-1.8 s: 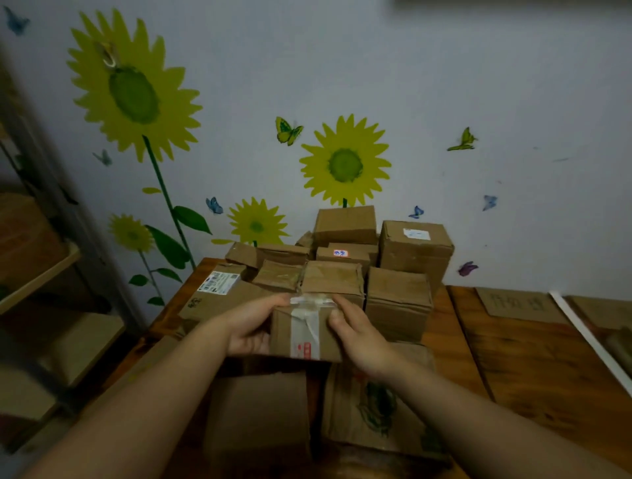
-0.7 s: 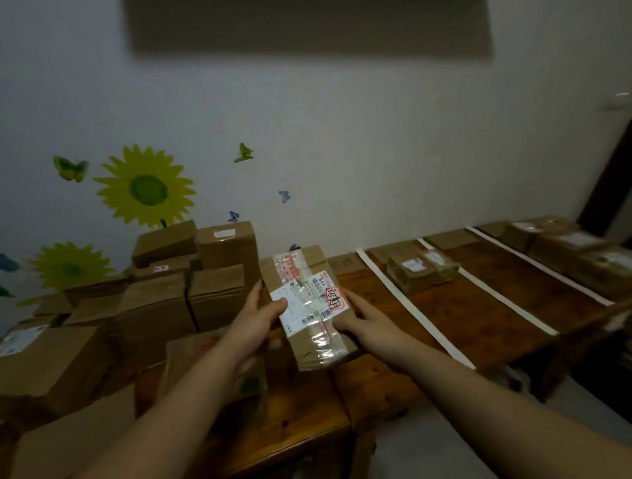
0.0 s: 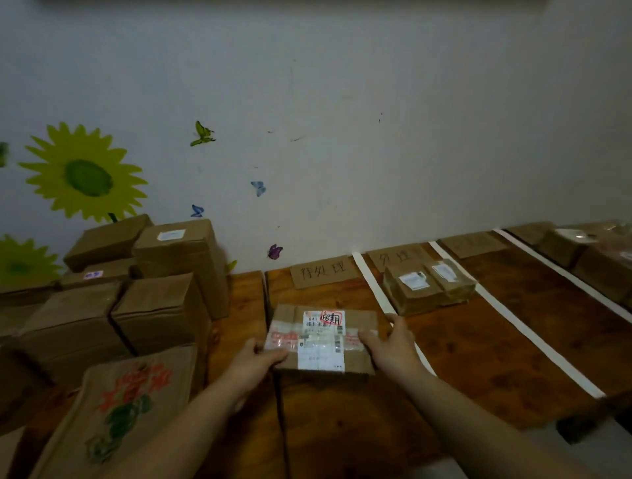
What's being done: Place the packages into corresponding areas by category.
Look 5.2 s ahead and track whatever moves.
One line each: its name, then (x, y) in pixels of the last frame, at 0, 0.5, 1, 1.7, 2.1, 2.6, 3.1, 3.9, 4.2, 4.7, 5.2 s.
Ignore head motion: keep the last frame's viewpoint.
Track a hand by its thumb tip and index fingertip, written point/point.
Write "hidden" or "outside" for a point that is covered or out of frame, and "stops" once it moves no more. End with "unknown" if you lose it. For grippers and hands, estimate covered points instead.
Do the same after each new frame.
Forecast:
small taped box with red print and white label: (322, 341) (328, 316) (339, 300) (351, 300) (361, 295) stops
brown box with white label and small red-blue sticker: (163, 314) (163, 314) (163, 314) (163, 314) (163, 314) (163, 314) (163, 314) (194, 306) (178, 309) (192, 304) (489, 313)
left hand: (286, 350)/(276, 344) (309, 330)/(297, 308) (322, 317)/(307, 292) (350, 310)/(336, 296) (358, 309)/(346, 287) (249, 291)/(230, 270) (69, 326)/(48, 300) (165, 304)/(156, 280) (138, 301)/(137, 303) (135, 368)/(133, 313) (432, 344)/(406, 292)
right hand: (358, 329)/(385, 309) (344, 330)/(353, 303) (356, 307)/(360, 286) (361, 322)/(360, 306) (371, 319)/(368, 302) (286, 290)/(288, 272) (157, 306)/(169, 280) (199, 305)/(218, 283) (194, 286)/(206, 298) (211, 371)/(234, 315) (513, 388)/(568, 318)

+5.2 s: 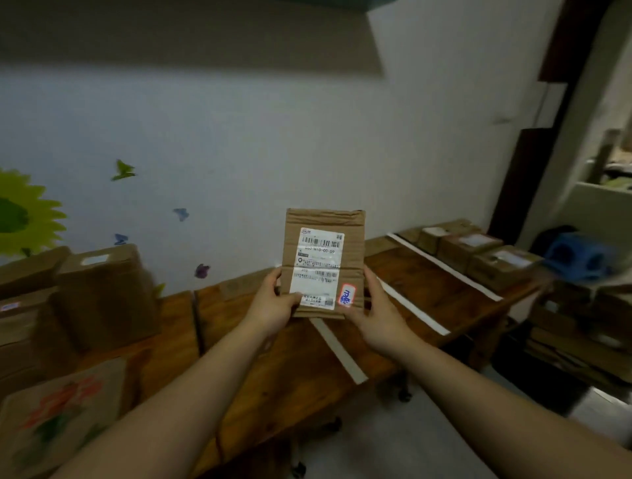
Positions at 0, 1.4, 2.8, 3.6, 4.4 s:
brown box with white label and small red-blue sticker: (324, 263) (406, 265) (420, 255) stops
wide box with red and green print, marked 9817: (64, 415) (64, 415) (64, 415) (64, 415) (94, 409)
left hand: (300, 292)/(286, 265) (414, 252)/(407, 249) (330, 267)/(306, 259) (85, 393)/(33, 401) (34, 446)/(14, 441)
right hand: (331, 298)/(353, 255) (431, 249)/(427, 247) (359, 248)/(351, 242) (160, 344)/(152, 333) (105, 429)/(130, 385)

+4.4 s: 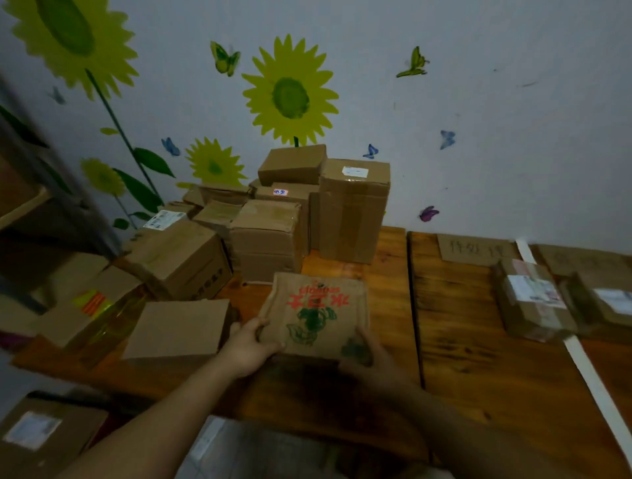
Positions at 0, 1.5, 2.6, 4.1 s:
wide box with red and green print, marked 9817: (316, 318) (408, 298) (468, 307) (457, 294)
left hand: (284, 340)/(268, 319) (369, 308)/(346, 274) (436, 326)/(411, 291) (343, 248)/(322, 214)
right hand: (337, 364)/(356, 323) (454, 329)/(485, 298) (506, 355)/(516, 312) (407, 254)/(410, 231)

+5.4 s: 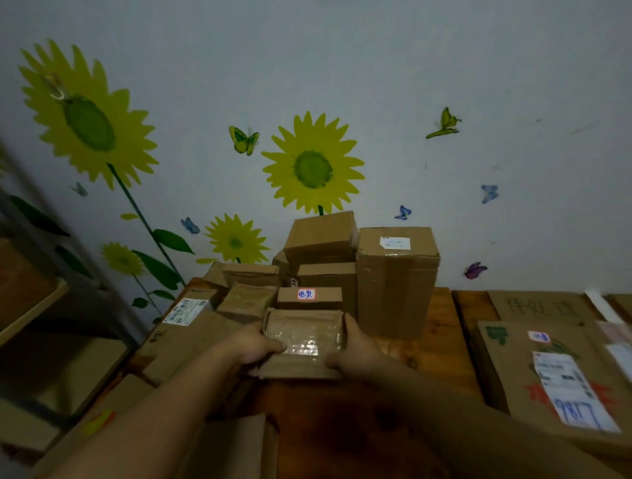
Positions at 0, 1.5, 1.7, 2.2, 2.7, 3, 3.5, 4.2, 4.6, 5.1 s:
brown box with glossy white label: (301, 344) outside outside outside outside outside outside outside stops
left hand: (288, 341)/(275, 331) outside outside outside outside outside outside outside outside outside/(414, 458)
right hand: (322, 359)/(343, 309) outside unknown

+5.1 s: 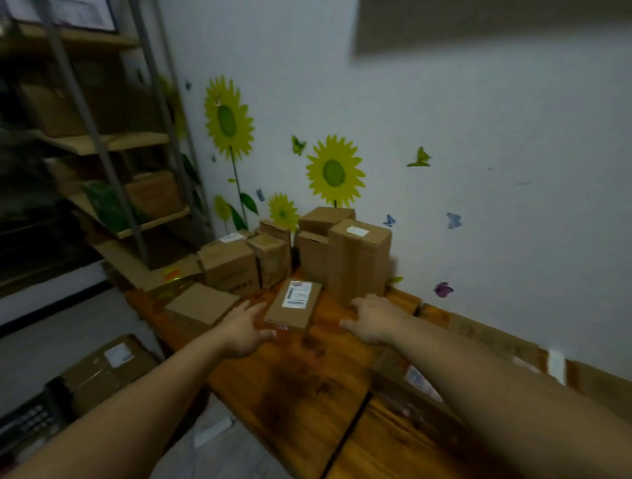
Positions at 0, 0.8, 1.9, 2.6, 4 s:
flat box with red-stamped barcode label: (294, 303) (294, 304) (338, 277) (410, 377) hidden
left hand: (277, 328)/(264, 297) (275, 292)/(278, 288) (275, 296)/(282, 273) (313, 379)/(336, 352) unknown
right hand: (336, 319)/(349, 302) (293, 305)/(299, 307) (310, 304)/(332, 288) (361, 435)/(402, 404) unknown

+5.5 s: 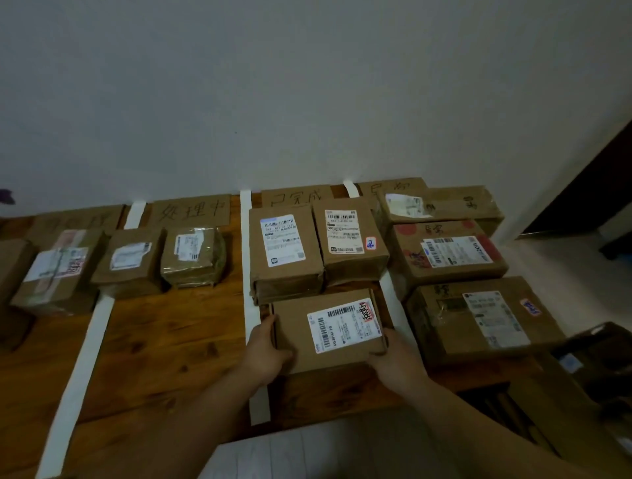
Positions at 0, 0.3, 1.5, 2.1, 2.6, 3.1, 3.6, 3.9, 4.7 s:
flat box with red-stamped barcode label: (328, 331) (335, 335) hidden hidden hidden hidden hidden hidden outside
left hand: (292, 354)/(280, 315) (293, 356)/(281, 323) (13, 400)/outside outside outside outside outside outside outside
right hand: (363, 349)/(366, 332) (367, 350)/(370, 335) (127, 336)/(149, 296) outside outside outside outside outside outside

